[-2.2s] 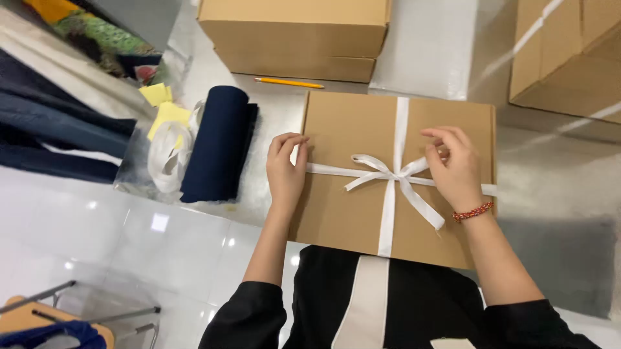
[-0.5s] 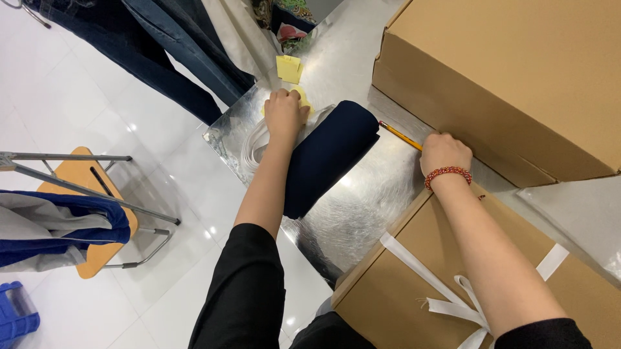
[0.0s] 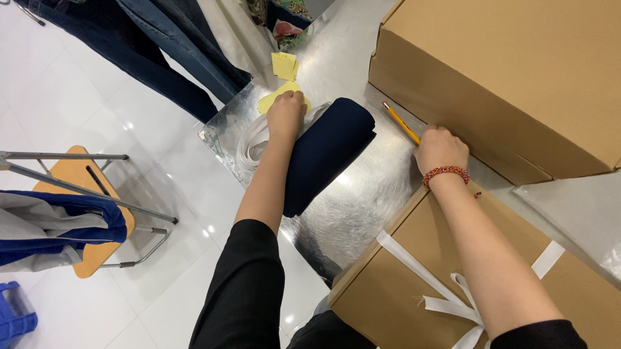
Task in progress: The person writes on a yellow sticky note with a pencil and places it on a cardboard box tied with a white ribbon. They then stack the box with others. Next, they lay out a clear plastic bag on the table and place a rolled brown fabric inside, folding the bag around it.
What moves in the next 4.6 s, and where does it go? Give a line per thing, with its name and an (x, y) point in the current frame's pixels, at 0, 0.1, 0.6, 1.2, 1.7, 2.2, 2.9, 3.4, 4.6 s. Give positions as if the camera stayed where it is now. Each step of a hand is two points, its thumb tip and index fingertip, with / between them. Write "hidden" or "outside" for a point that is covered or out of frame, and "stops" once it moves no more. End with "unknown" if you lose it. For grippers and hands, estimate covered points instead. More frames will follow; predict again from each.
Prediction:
yellow pencil: (409, 131) (409, 130) (408, 126) (409, 126) (408, 127) (408, 127) (409, 126) (409, 125) outside
yellow sticky note: (282, 95) (283, 95) (288, 101) (286, 102) (284, 100) (285, 100) (283, 97) (292, 99) (487, 261)
left hand: (303, 107)/(299, 97) (301, 106)/(302, 95) (306, 114)/(304, 101) (307, 113)/(309, 102) (307, 108)/(305, 101) (307, 116)/(302, 99) (292, 103)/(294, 99) (282, 88)/(285, 87) (495, 317)/(504, 325)
right hand: (423, 148)/(430, 142) (423, 146)/(430, 141) (422, 147)/(429, 142) (423, 147)/(428, 144) (423, 146)/(427, 143) (423, 146)/(426, 143) (422, 146)/(426, 143) (422, 145)/(427, 142) (548, 243)/(522, 222)

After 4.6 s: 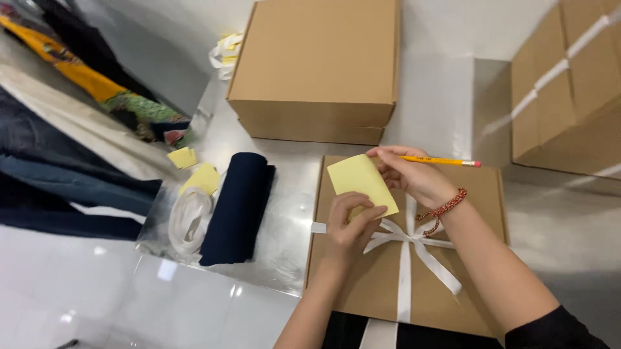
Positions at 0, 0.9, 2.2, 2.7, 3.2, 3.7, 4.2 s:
yellow pencil: (432, 160) (492, 195) (467, 172) (520, 179) (529, 176) (490, 162) (478, 161)
yellow sticky note: (362, 184) (447, 180) (467, 196) (462, 195) stops
left hand: (381, 210)/(383, 208) (430, 159)/(427, 155) (457, 180)/(462, 152) (450, 181)/(446, 175) (446, 183)/(449, 179) (440, 189)/(430, 154) (436, 191)/(424, 154)
right hand: (377, 152)/(366, 152) (474, 191)/(483, 173) (461, 158)/(467, 163) (491, 146)/(466, 149) (472, 151)/(466, 166) (441, 159)/(448, 172) (434, 164)/(442, 176)

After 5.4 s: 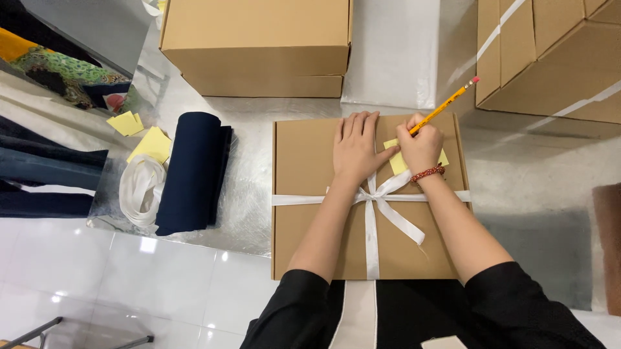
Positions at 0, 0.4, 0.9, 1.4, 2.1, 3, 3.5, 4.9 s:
yellow pencil: (439, 110) (447, 109) (448, 105) (453, 109) (455, 107) (462, 108) (463, 106) (471, 110)
right hand: (404, 124)/(409, 134) (405, 118)/(411, 128) (407, 122)/(414, 131) (412, 121)/(416, 130) (416, 120)/(420, 129) (417, 118)/(421, 127) (420, 118)/(424, 128) (431, 114)/(433, 125)

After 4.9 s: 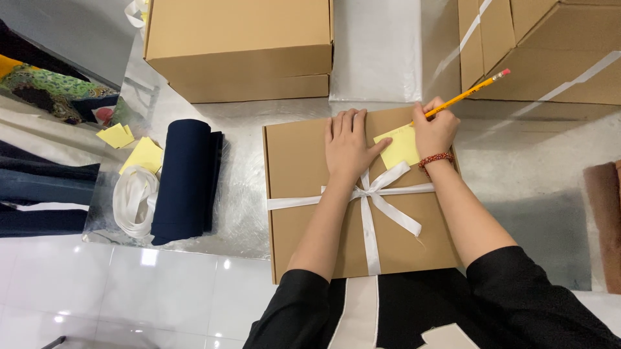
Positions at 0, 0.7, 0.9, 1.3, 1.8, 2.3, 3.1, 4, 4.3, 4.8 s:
yellow pencil: (458, 98) (458, 95) (453, 101) (426, 106) (427, 104) (434, 104) (435, 103) (440, 143) (446, 136) (435, 136)
left hand: (390, 140)/(364, 111) (391, 140)/(365, 112) (390, 140)/(365, 111) (389, 149)/(364, 110) (389, 148)/(365, 109) (389, 149)/(365, 109) (390, 148)/(364, 109) (380, 138)/(357, 104) (353, 129)/(347, 108) (342, 129)/(347, 114)
right hand: (418, 105)/(422, 116) (421, 109)/(424, 118) (409, 107)/(414, 117) (381, 123)/(389, 133) (389, 120)/(395, 130) (394, 118)/(398, 128) (397, 117)/(402, 129) (425, 121)/(428, 118) (429, 115)/(429, 115) (421, 118)/(422, 117)

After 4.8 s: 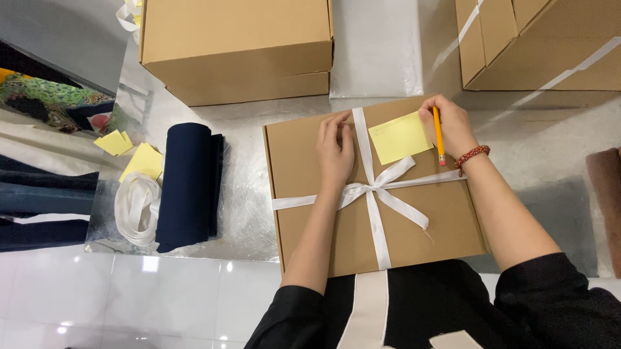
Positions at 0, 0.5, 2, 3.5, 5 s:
yellow pencil: (438, 131) (430, 131) (416, 128) (436, 142) (231, 114)
left hand: (345, 128)/(349, 112) (360, 135)/(357, 124) (369, 141)/(360, 128) (389, 155)/(368, 110) (234, 105)/(247, 108)
right hand: (423, 112)/(424, 112) (415, 114)/(415, 112) (407, 115)/(423, 106) (414, 150)/(439, 118) (291, 150)/(289, 109)

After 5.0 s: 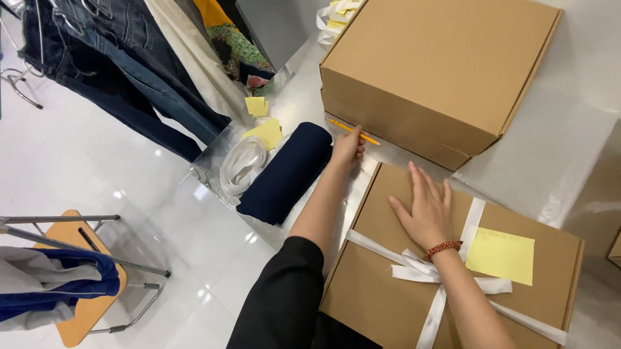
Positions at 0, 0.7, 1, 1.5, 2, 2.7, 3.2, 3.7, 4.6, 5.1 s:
cardboard box tied with white ribbon: (448, 276) (448, 276) (448, 276) (447, 273) (449, 271) (572, 296) outside outside outside outside
left hand: (360, 126)/(368, 134) (369, 174)/(363, 167) (353, 230)/(349, 203) (351, 221)/(349, 208) (341, 228)/(343, 223) (397, 257)/(390, 220) outside outside outside (439, 233)/(442, 211)
right hand: (391, 197)/(412, 163) (394, 196)/(407, 173) (438, 203)/(448, 181) outside outside outside unknown

